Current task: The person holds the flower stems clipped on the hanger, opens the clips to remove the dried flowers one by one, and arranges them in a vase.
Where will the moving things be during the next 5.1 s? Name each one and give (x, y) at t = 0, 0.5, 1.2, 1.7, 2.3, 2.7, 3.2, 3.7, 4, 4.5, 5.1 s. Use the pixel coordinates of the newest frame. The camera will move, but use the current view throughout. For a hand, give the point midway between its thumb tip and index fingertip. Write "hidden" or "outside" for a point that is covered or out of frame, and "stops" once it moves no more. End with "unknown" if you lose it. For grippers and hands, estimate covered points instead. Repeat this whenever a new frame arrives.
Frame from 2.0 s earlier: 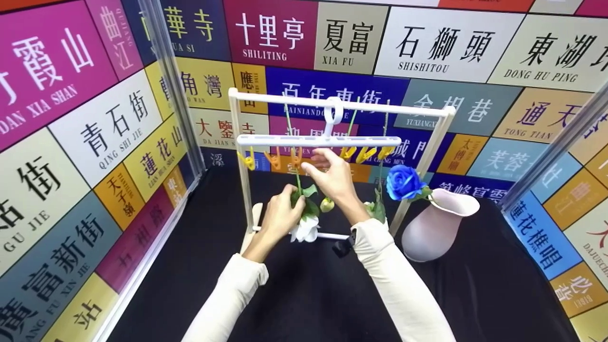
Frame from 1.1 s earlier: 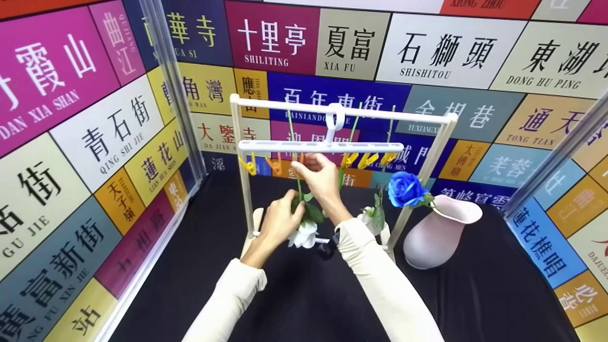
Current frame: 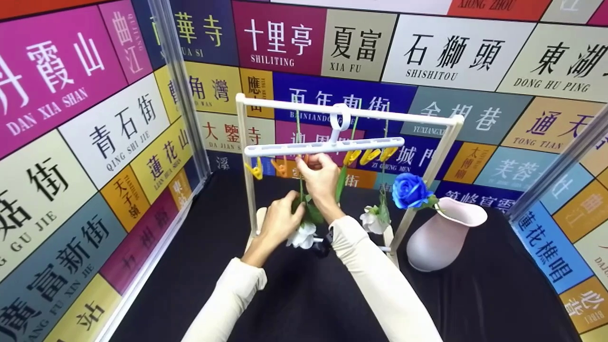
white rose with green stem: (302, 205) (295, 203) (299, 207) (296, 220) (289, 236) (288, 246) (283, 251) (278, 256) (273, 258) (268, 265) (265, 270)
left hand: (308, 196) (301, 197) (306, 199) (304, 215) (298, 231) (296, 244) (290, 250) (285, 256) (283, 257) (277, 263) (271, 272)
right hand: (308, 157) (309, 157) (311, 157) (307, 159) (306, 160) (307, 160) (308, 166) (313, 183) (312, 201) (312, 222) (306, 238)

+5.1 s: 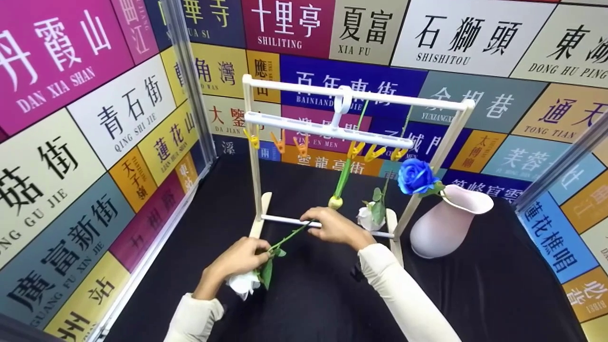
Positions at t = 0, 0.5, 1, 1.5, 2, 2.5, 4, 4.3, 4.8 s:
white rose with green stem: (270, 252) (270, 254) (273, 256) (275, 257) (282, 257) (291, 257) (333, 249) (342, 245) (350, 233)
left hand: (276, 253) (275, 256) (277, 258) (280, 259) (288, 259) (300, 258) (328, 202) (331, 193) (340, 182)
right hand: (310, 222) (310, 232) (314, 239) (318, 241) (325, 242) (337, 246) (388, 245) (396, 243) (406, 236)

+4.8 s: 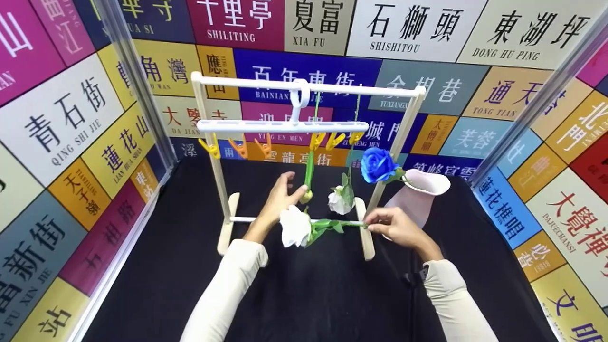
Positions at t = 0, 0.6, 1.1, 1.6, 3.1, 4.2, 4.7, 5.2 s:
white rose with green stem: (320, 226) (326, 211) (335, 205) (349, 190) (384, 123) (381, 134) (395, 138) (401, 148)
right hand: (373, 223) (381, 214) (388, 210) (403, 198) (420, 151) (414, 163) (420, 168) (420, 174)

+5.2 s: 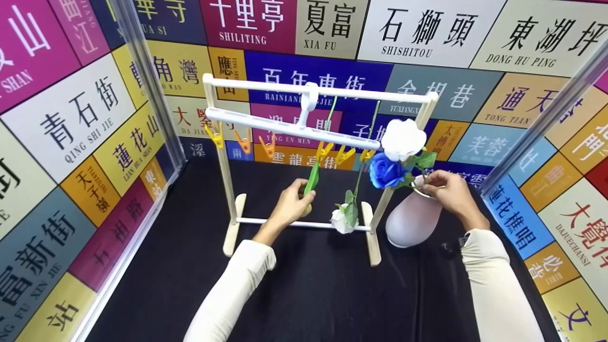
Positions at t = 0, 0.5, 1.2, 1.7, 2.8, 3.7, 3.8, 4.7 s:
right hand: (429, 181) (435, 182) (440, 154) (426, 146) (358, 147) (330, 146) stops

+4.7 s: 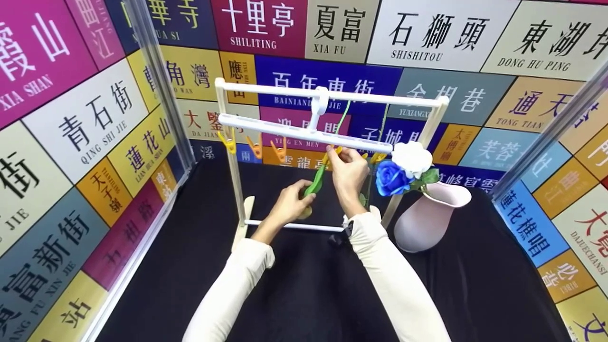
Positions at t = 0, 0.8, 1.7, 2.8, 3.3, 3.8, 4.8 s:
pale yellow tulip with green stem: (317, 180) (309, 186) (300, 210) (288, 229) (288, 236) (294, 243) (301, 247)
left hand: (320, 187) (310, 194) (300, 217) (284, 236) (281, 242) (286, 246) (296, 249)
right hand: (337, 145) (338, 146) (347, 147) (337, 180) (322, 212) (324, 231) (337, 238)

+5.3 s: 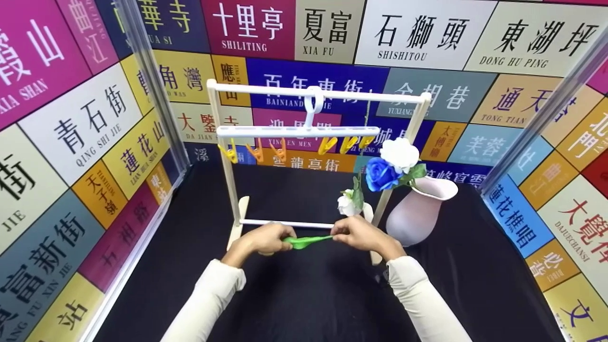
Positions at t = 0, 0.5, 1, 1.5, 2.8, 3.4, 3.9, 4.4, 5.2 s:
pale yellow tulip with green stem: (305, 241) (314, 243) (325, 240) (341, 231) (368, 209) (380, 200) (384, 195) (400, 186) (425, 158)
left hand: (299, 243) (308, 243) (318, 239) (320, 214) (327, 199) (340, 192) (346, 189) (354, 190) (360, 194)
right hand: (338, 234) (348, 238) (358, 239) (377, 234) (405, 225) (413, 218) (418, 214) (430, 209) (448, 183)

